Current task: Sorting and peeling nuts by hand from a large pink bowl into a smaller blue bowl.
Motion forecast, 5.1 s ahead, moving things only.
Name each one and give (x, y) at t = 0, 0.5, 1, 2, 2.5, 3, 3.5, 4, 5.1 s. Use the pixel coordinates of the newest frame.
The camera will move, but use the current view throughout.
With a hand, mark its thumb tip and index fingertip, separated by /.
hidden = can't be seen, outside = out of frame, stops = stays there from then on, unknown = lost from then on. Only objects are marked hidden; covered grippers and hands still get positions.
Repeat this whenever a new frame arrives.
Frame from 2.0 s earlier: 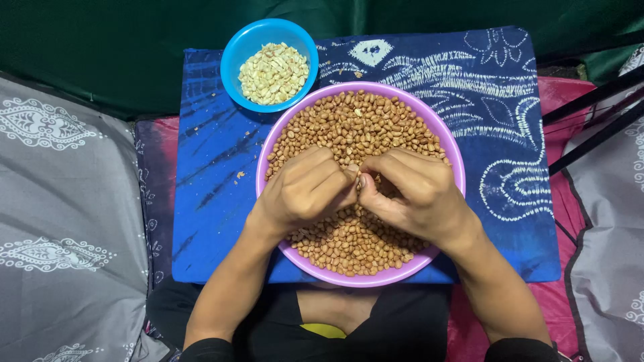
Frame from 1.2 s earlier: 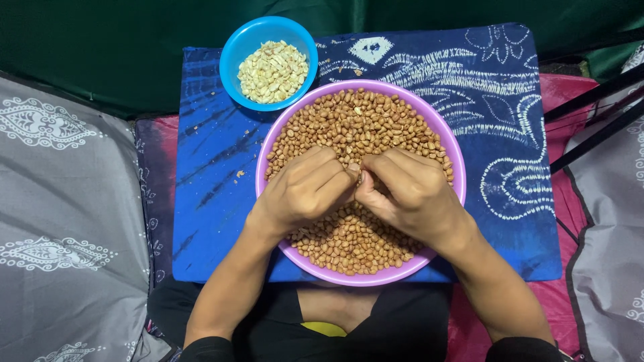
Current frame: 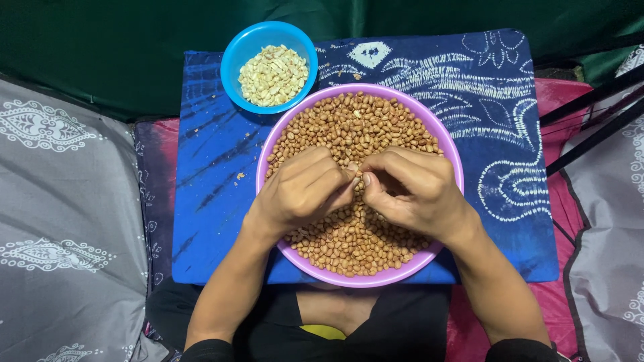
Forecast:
peanut: (359, 175) (358, 178) (348, 181) (352, 199) (346, 187) (348, 185) (346, 179) (355, 179) (356, 188)
left hand: (364, 182)/(343, 185) (359, 184)/(347, 186) (345, 184)/(347, 179) (351, 203)/(353, 192) (343, 191)/(346, 182) (343, 188)/(347, 179) (345, 183)/(345, 176) (353, 187)/(350, 173) (350, 192)/(348, 200)
right hand: (369, 171)/(364, 171) (368, 176)/(367, 177) (371, 176)/(382, 197) (369, 195)/(374, 214) (373, 178)/(369, 196) (368, 177)/(367, 194) (365, 172)/(382, 200) (362, 176)/(360, 177) (362, 181)/(357, 186)

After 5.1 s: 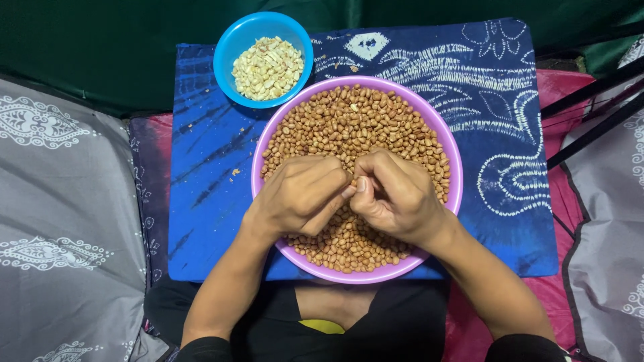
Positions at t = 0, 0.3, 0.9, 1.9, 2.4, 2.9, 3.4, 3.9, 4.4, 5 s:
peanut: (354, 182) (348, 178) (348, 173) (352, 172) (354, 173) (353, 175) (353, 176) (358, 179) (352, 169) (357, 168)
left hand: (348, 187)/(346, 194) (340, 183)/(343, 187) (343, 180)/(342, 183) (348, 179)/(343, 177) (346, 173)/(346, 177) (344, 177)/(351, 177) (342, 179)/(350, 176) (348, 184)/(359, 180) (345, 175)/(345, 172) (353, 175)/(348, 169)

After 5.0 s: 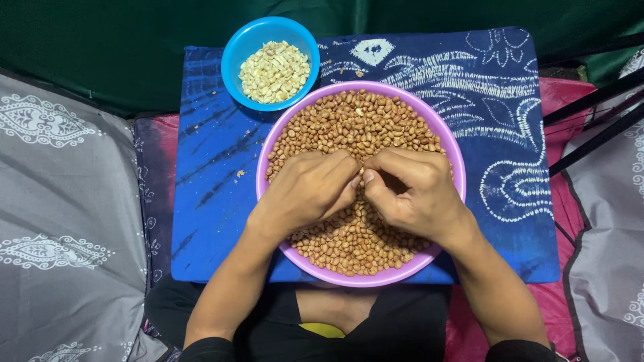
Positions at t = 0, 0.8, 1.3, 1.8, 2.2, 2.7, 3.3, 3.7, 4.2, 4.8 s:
left hand: (358, 178)/(352, 172) (367, 188)/(357, 171) (365, 186)/(358, 173) (364, 187)/(355, 173) (363, 182)/(356, 173) (357, 183)/(357, 179) stops

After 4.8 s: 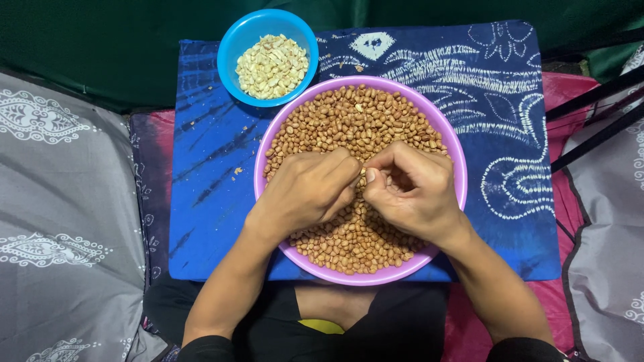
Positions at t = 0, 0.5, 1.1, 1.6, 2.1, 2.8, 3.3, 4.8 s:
left hand: (358, 179)/(355, 172) (358, 185)/(352, 174) (355, 185)/(355, 174) (354, 181)/(353, 177) (351, 179)/(349, 184) (356, 187)/(352, 185) (357, 185)/(358, 173) (346, 162)/(362, 153)
right hand: (370, 166)/(371, 173) (372, 164)/(369, 171) (367, 170)/(366, 176) (367, 166)/(366, 172) (370, 168)/(365, 174) (369, 176)/(364, 174) (374, 163)/(387, 188) (368, 162)/(360, 159)

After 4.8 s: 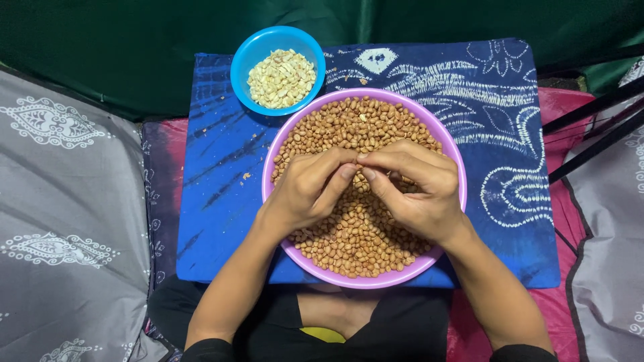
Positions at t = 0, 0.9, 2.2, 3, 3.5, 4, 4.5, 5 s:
peanut: (358, 166) (364, 171) (364, 174) (364, 171) (362, 174) (370, 179) (361, 165) (359, 164)
left hand: (348, 166)/(363, 158) (357, 167)/(365, 162) (356, 177)/(367, 170) (356, 174)/(367, 165) (355, 176)/(365, 171) (359, 182)/(373, 173) (351, 170)/(362, 159) (348, 169)/(360, 164)
right hand: (369, 167)/(361, 163) (372, 169)/(370, 170) (377, 169)/(373, 168) (373, 168)/(373, 174) (367, 171)/(367, 171) (387, 169)/(381, 178) (373, 165)/(370, 165) (370, 167)/(366, 166)

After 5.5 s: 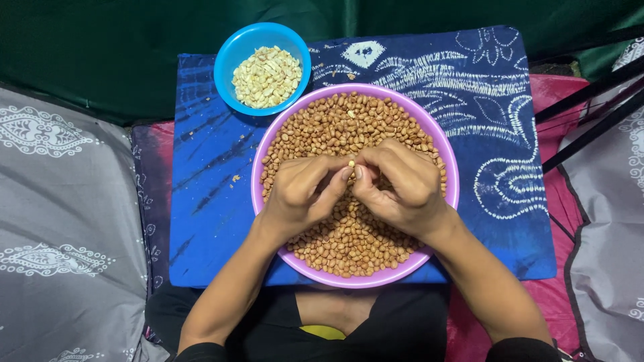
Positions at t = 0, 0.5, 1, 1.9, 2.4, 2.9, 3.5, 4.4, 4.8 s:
peanut: (351, 164) (365, 175) (350, 163) (356, 162) (353, 163) (359, 173) (347, 154) (354, 162) (364, 169)
left hand: (347, 170)/(353, 166) (358, 175)/(370, 173) (342, 165)/(353, 160) (348, 166)/(356, 163) (345, 166)/(357, 164) (351, 174)/(364, 167) (340, 159)/(352, 147) (348, 166)/(359, 155) (352, 170)/(368, 156)
right hand: (359, 162)/(356, 163) (376, 165)/(368, 169) (360, 163)/(359, 162) (365, 161)/(360, 157) (360, 162)/(355, 159) (369, 165)/(363, 166) (373, 159)/(359, 157) (361, 161)/(358, 160) (381, 165)/(377, 170)

